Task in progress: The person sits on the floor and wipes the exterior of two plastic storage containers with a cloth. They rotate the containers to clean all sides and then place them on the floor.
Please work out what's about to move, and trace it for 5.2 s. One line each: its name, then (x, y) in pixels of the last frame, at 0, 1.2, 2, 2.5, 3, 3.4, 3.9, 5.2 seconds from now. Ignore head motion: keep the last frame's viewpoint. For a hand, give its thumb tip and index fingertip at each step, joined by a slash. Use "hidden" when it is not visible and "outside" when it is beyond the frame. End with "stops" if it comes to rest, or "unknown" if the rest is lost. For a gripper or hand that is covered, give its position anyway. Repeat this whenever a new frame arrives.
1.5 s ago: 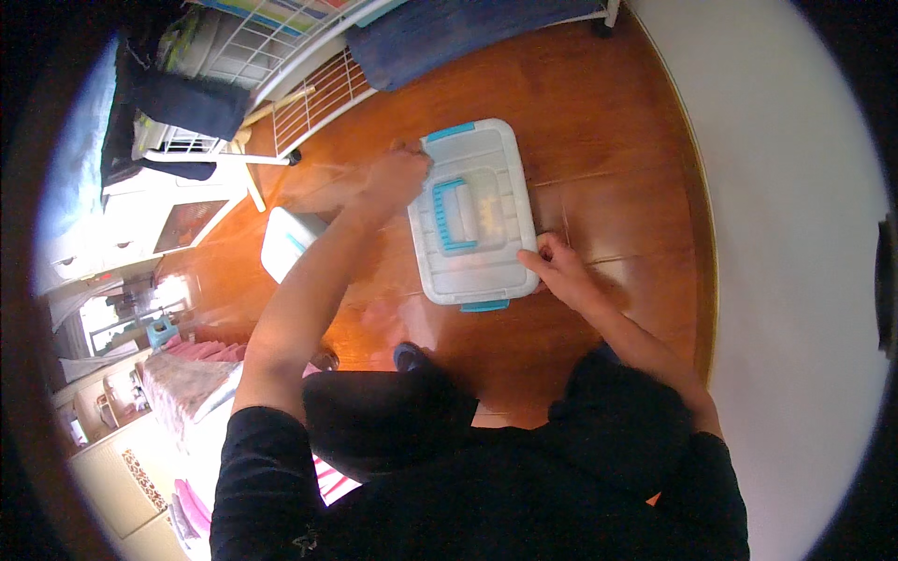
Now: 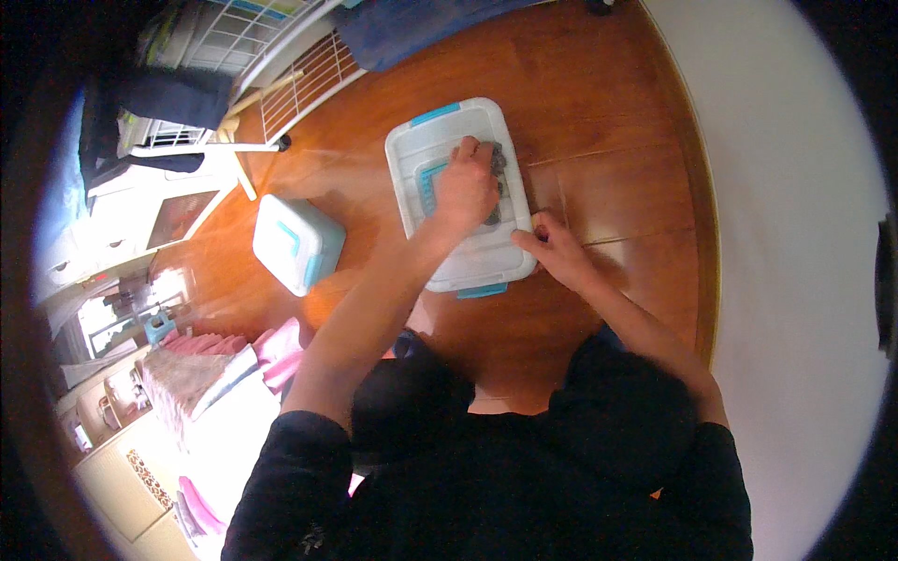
gray cleaning cloth: (492, 175) (506, 251) (505, 154) (460, 267) (482, 241) (496, 237) hidden (419, 191)
left hand: (481, 176)/(492, 150) (494, 241)/(514, 230) (491, 160)/(506, 135) (438, 279)/(460, 265) (468, 269)/(490, 254) (475, 266)/(499, 243) (398, 279)/(407, 276) (426, 212)/(425, 186)
right hand: (515, 237)/(524, 238) (520, 259)/(517, 239) (520, 255)/(519, 247) (527, 256)/(524, 243) (537, 239)/(527, 240) (536, 238)/(527, 240) (548, 230)/(543, 233) (483, 165)/(486, 148)

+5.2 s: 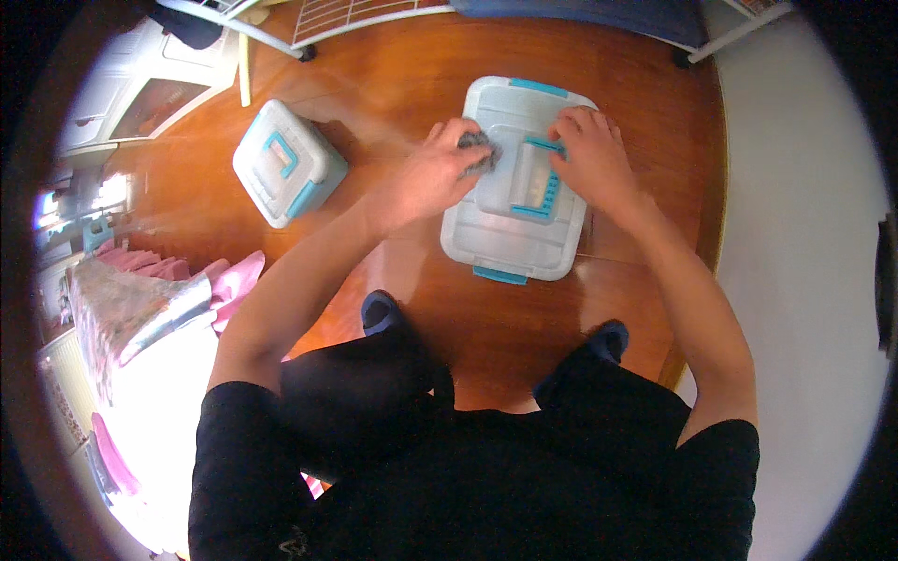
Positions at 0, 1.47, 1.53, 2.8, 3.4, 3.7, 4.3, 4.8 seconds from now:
gray cleaning cloth: (477, 150) (498, 214) (493, 215) (494, 115) (452, 237) (528, 120) (487, 163) (504, 141)
left hand: (476, 175)/(485, 148) (497, 198)/(517, 191) (489, 201)/(510, 193) (467, 133)/(502, 110) (432, 248)/(463, 236) (513, 67)/(548, 88) (464, 170)/(468, 161) (466, 177)/(471, 185)
right hand: (551, 151)/(559, 136) (545, 166)/(553, 144) (545, 165)/(554, 144) (546, 165)/(557, 145) (542, 161)/(552, 140) (525, 131)/(534, 95) (487, 161)/(472, 137) (511, 138)/(501, 119)

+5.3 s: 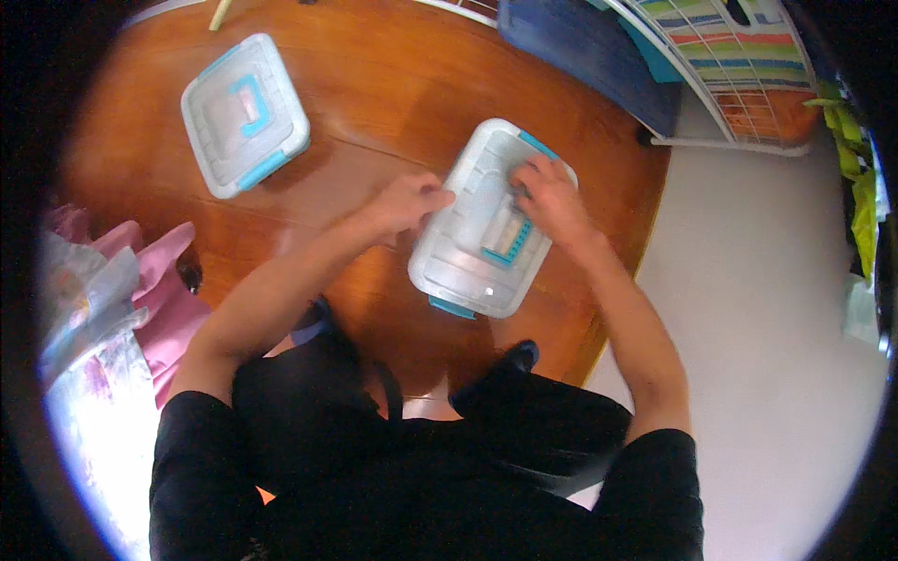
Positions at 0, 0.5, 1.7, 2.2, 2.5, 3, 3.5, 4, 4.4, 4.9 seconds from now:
gray cleaning cloth: (521, 182) (519, 160) (534, 197) (673, 232) (568, 237) (537, 263) (531, 297) (544, 225) (431, 255) (454, 199)
left hand: (451, 197)/(444, 203) (451, 196)/(445, 202) (452, 195)/(442, 203) (446, 190)/(439, 198) (450, 189)/(449, 194) (453, 193)/(448, 202) (453, 192)/(441, 201) (479, 175)/(462, 184) (474, 157)/(454, 161) (476, 159)/(459, 162)
right hand: (527, 196)/(518, 176) (530, 171)/(524, 136) (532, 208)/(532, 180) (681, 225)/(689, 217) (569, 231)/(571, 205) (548, 258)/(540, 235) (537, 305)/(527, 292) (546, 225)/(543, 198) (436, 268)/(432, 252) (458, 224)/(462, 197)

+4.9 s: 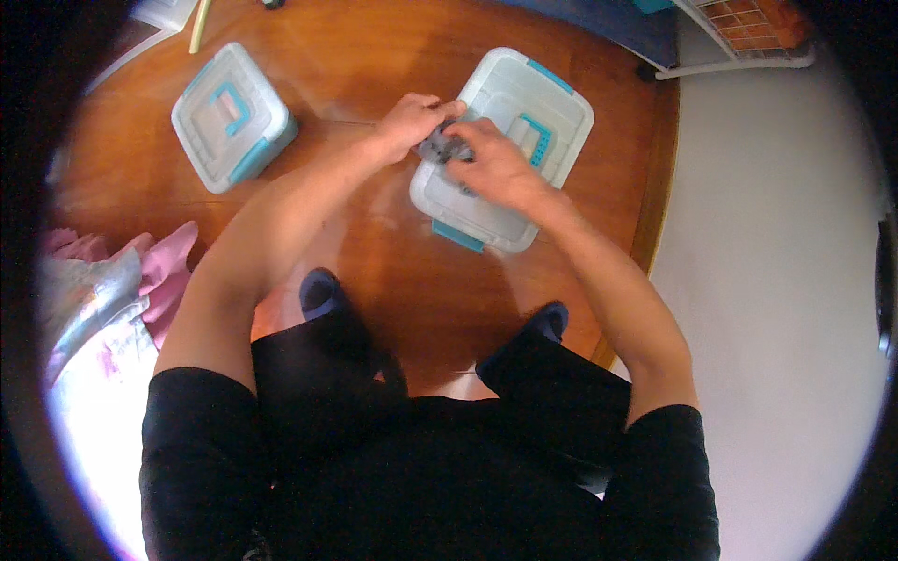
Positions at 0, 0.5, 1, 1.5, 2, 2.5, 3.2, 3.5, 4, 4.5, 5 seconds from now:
gray cleaning cloth: (445, 149) (447, 153) (425, 196) (453, 147) (584, 235) (422, 189) (508, 253) (463, 224) (604, 239) (562, 182) (558, 181)
left hand: (464, 107)/(451, 117) (461, 103)/(451, 117) (460, 100)/(438, 106) (465, 103)/(459, 122) (450, 104)/(425, 116) (441, 132)/(436, 150) (450, 132)/(447, 157) (447, 132)/(447, 160) (415, 138)/(418, 155) (452, 244)/(455, 232) (449, 232)/(451, 225)
right hand: (452, 173)/(453, 146) (441, 182)/(440, 153) (438, 222)/(432, 191) (460, 171)/(460, 143) (582, 243)/(574, 223) (433, 212)/(422, 190) (521, 270)/(506, 255) (472, 239)/(465, 219) (601, 238)/(602, 224) (555, 186)/(568, 162) (549, 184)/(558, 162)

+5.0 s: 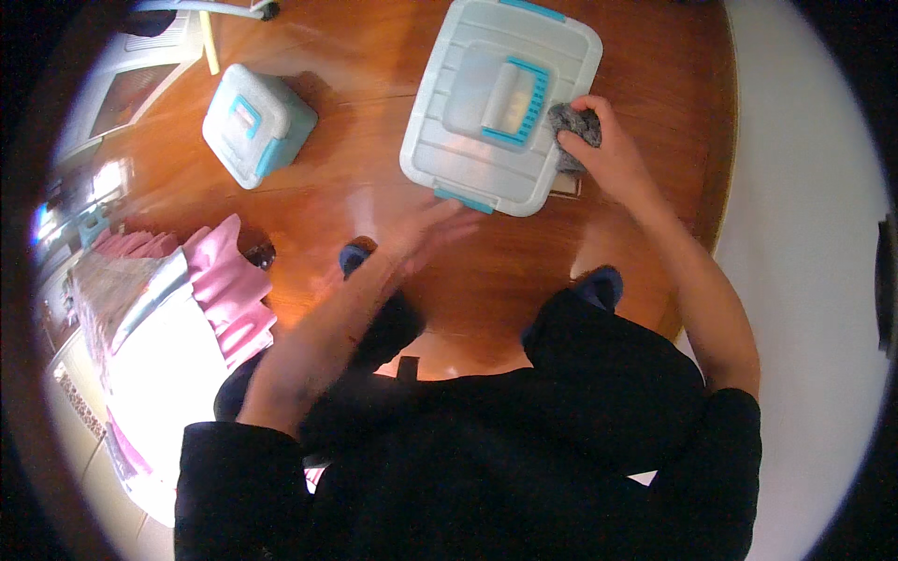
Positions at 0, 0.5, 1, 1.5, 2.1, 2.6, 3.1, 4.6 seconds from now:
large translucent storage box with blue handle and latches: (501, 101) (501, 101) (495, 101) (519, 97) outside outside outside outside
gray cleaning cloth: (575, 130) (572, 136) (589, 39) (622, 90) outside outside (618, 122) (542, 23)
left hand: (456, 198)/(466, 190) (451, 199)/(456, 187) (449, 57)/(446, 69) (469, 54)/(477, 64) outside outside outside outside
right hand: (562, 134)/(574, 107) (562, 142)/(570, 117) (587, 40)/(593, 27) (616, 86)/(619, 71) outside outside (604, 68)/(570, 26) (525, 31)/outside

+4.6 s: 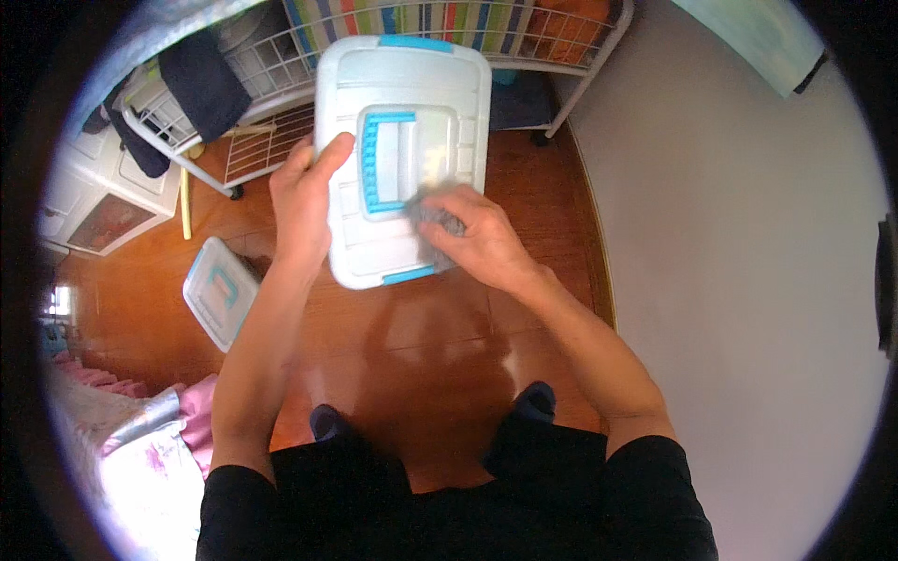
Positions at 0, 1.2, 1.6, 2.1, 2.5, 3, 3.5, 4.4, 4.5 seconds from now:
large translucent storage box with blue handle and latches: (403, 160) (414, 154) (404, 153) (384, 137) (384, 142) (384, 144) (379, 137) (446, 217) (447, 224)
gray cleaning cloth: (436, 222) (544, 133) (477, 169) (437, 207) (412, 207) (365, 223) (356, 241) (389, 138) (406, 118)
left hand: (348, 139)/(352, 144) (339, 134)/(350, 139) (341, 133)/(348, 137) (331, 123)/(336, 124) (328, 126)/(327, 123) (326, 126)/(324, 123) (317, 120)/(317, 118) (403, 197)/(404, 193) (410, 205)/(410, 203)
right hand: (428, 230)/(423, 206) (553, 93)/(544, 97) (483, 182)/(486, 160) (430, 208)/(426, 187) (411, 209)/(409, 190) (373, 245)/(364, 232) (368, 266)/(354, 251) (394, 160)/(382, 128) (414, 135)/(406, 109)

